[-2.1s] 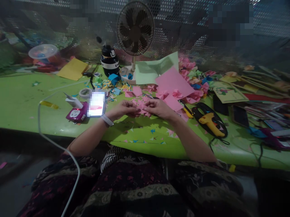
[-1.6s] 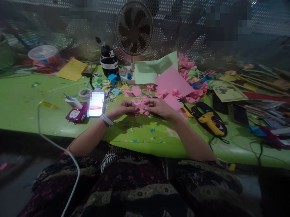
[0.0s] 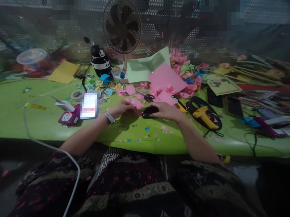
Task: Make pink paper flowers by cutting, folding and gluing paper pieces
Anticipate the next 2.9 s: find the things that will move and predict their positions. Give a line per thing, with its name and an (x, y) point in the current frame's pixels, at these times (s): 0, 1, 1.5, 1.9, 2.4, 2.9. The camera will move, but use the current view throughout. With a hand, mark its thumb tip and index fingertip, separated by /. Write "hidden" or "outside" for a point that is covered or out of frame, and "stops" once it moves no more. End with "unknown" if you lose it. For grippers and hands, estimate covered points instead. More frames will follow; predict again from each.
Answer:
folded pink paper flower: (137, 107) (143, 116) (140, 115) stops
left hand: (138, 108)/(134, 108) (143, 116)/(140, 114) stops
right hand: (150, 115)/(147, 110) (137, 96)/(139, 97) (131, 100)/(135, 99) unknown

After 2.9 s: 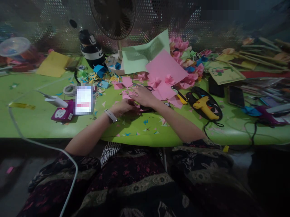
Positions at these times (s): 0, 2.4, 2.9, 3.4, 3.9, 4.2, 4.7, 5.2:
folded pink paper flower: (138, 108) hidden (141, 107) (139, 103) (140, 104) (137, 99) (133, 92) (133, 92)
left hand: (140, 110)/(137, 107) (149, 99)/(153, 94) (140, 109)/(141, 104) (140, 105)/(138, 103) (142, 112)/(142, 109) (133, 97)/(132, 97) (130, 88)/(128, 87) (130, 87)/(128, 86)
right hand: (129, 95)/(131, 94) (135, 98)/(133, 95) (136, 92)/(138, 97) (137, 95)/(136, 97) (136, 96)/(136, 98) (137, 92)/(136, 92) (135, 95)/(134, 92) (134, 96)/(132, 93)

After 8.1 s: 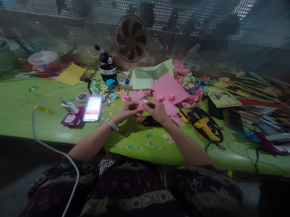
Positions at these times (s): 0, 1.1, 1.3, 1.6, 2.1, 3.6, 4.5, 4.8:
left hand: (143, 111)/(141, 107) (139, 107)/(142, 103) (139, 107)/(142, 103) (140, 107)/(142, 102) (140, 106)/(140, 101) (140, 104)/(140, 104) (138, 108)/(143, 104) (138, 109)/(144, 106)
right hand: (143, 105)/(144, 108) (141, 107)/(143, 104) (142, 107)/(143, 105) (143, 108)/(143, 101) (144, 106)/(140, 102) (145, 105)/(142, 96) (140, 107)/(141, 109) (140, 107)/(140, 108)

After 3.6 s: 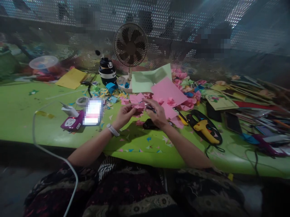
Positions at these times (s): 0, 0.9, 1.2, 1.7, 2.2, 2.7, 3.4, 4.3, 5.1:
left hand: (139, 108)/(140, 107) (137, 111)/(142, 108) (138, 113)/(144, 109) (135, 104)/(138, 100) (136, 104)/(137, 105) (136, 106)/(137, 106) (139, 112)/(141, 107) (137, 108)/(137, 105) (135, 109)/(140, 106)
right hand: (144, 109)/(141, 100) (140, 110)/(141, 112) (139, 110)/(140, 111) (143, 107)/(142, 108) (142, 110)/(142, 109) (142, 111)/(141, 111) (142, 111)/(141, 111) (146, 108)/(145, 110) (145, 109)/(139, 107)

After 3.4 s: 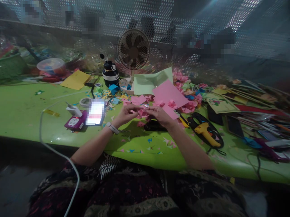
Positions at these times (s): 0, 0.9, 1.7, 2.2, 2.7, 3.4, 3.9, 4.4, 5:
left hand: (141, 113)/(143, 108) (139, 110)/(139, 107) (137, 111)/(141, 108) (139, 112)/(143, 110) (139, 112)/(138, 115) (138, 114)/(138, 115) (138, 115)/(141, 109) stops
right hand: (143, 112)/(143, 112) (148, 109)/(147, 112) (147, 110)/(140, 108) (147, 112)/(141, 109) (144, 112)/(141, 112) (144, 113)/(140, 114) (142, 114)/(137, 114) (145, 111)/(143, 114) (144, 112)/(142, 109)

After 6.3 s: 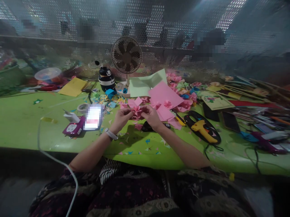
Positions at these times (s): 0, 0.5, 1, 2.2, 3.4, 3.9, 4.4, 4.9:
folded pink paper flower: (137, 111) (137, 112) (138, 112) (139, 115) stops
left hand: (136, 112)/(135, 112) (137, 112)/(135, 114) (136, 111)/(134, 112) (130, 118)/(130, 116) (134, 120)/(132, 118) (133, 117)/(130, 115) (133, 122)/(130, 120) (132, 108)/(129, 107)
right hand: (139, 113)/(140, 110) (139, 113)/(139, 112) (141, 112)/(140, 110) (146, 116)/(143, 116) (148, 114)/(150, 112) (150, 113)/(150, 112) (150, 114)/(150, 112) (154, 115)/(155, 114)

